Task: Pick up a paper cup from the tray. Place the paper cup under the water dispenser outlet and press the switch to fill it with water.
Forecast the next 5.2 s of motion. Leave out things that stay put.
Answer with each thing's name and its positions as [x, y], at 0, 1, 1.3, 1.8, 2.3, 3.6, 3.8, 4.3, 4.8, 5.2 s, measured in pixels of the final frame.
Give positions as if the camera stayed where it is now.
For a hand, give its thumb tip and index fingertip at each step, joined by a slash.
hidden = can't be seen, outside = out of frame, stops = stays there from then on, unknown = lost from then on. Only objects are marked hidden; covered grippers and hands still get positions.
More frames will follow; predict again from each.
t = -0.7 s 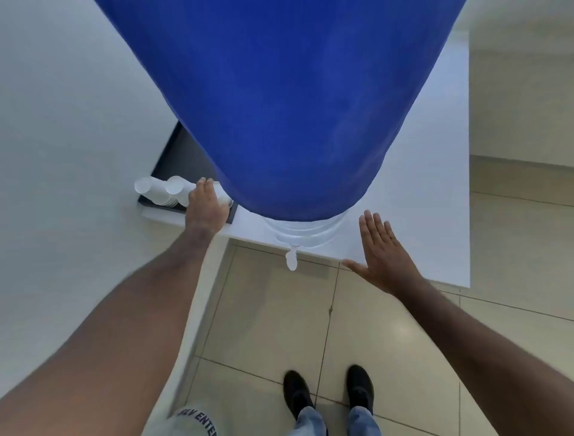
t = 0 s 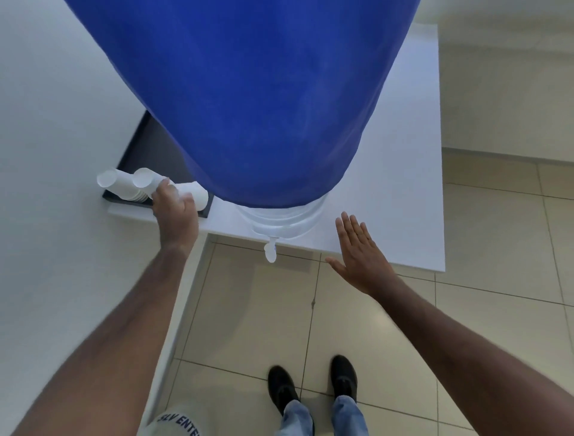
white paper cup: [193, 196] [277, 275] [277, 274] [279, 260] [276, 258] [274, 254] stops
left hand: [185, 198]/[172, 186] [265, 283]/[277, 279] [267, 280]/[280, 271] [279, 267]/[271, 250] [270, 255]/[266, 241] [263, 242]/[265, 240] stops
right hand: [328, 258]/[341, 221] [285, 301]/[289, 264] [271, 292]/[280, 267] [270, 271]/[280, 251] [269, 271]/[278, 250] stops

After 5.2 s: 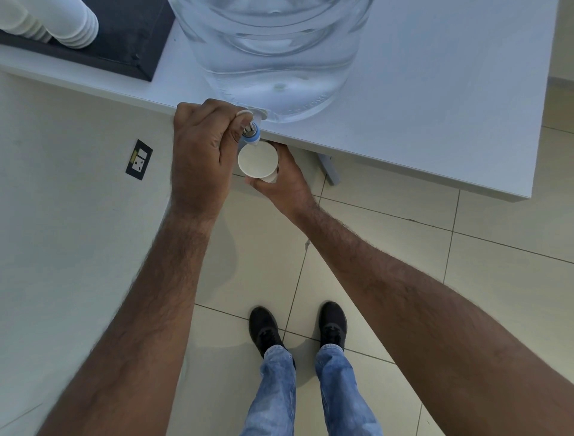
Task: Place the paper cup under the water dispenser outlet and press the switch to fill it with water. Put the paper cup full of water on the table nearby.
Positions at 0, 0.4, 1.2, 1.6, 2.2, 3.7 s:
white paper cup: [258, 161] [259, 160] [269, 168] [298, 190] [412, 127] [460, 102]
white dispenser tap lever: [245, 116] [246, 116] [251, 139] [249, 134] stops
left hand: [235, 112]/[242, 116] [237, 113]/[242, 113] [254, 151]/[248, 120] [252, 150]/[249, 115] [323, 140]/[331, 102] [413, 133]/[385, 101]
right hand: [248, 178]/[264, 149] [248, 178]/[264, 151] [257, 185]/[272, 154] [284, 209]/[302, 172] [385, 149]/[425, 105] [481, 152]/[502, 123]

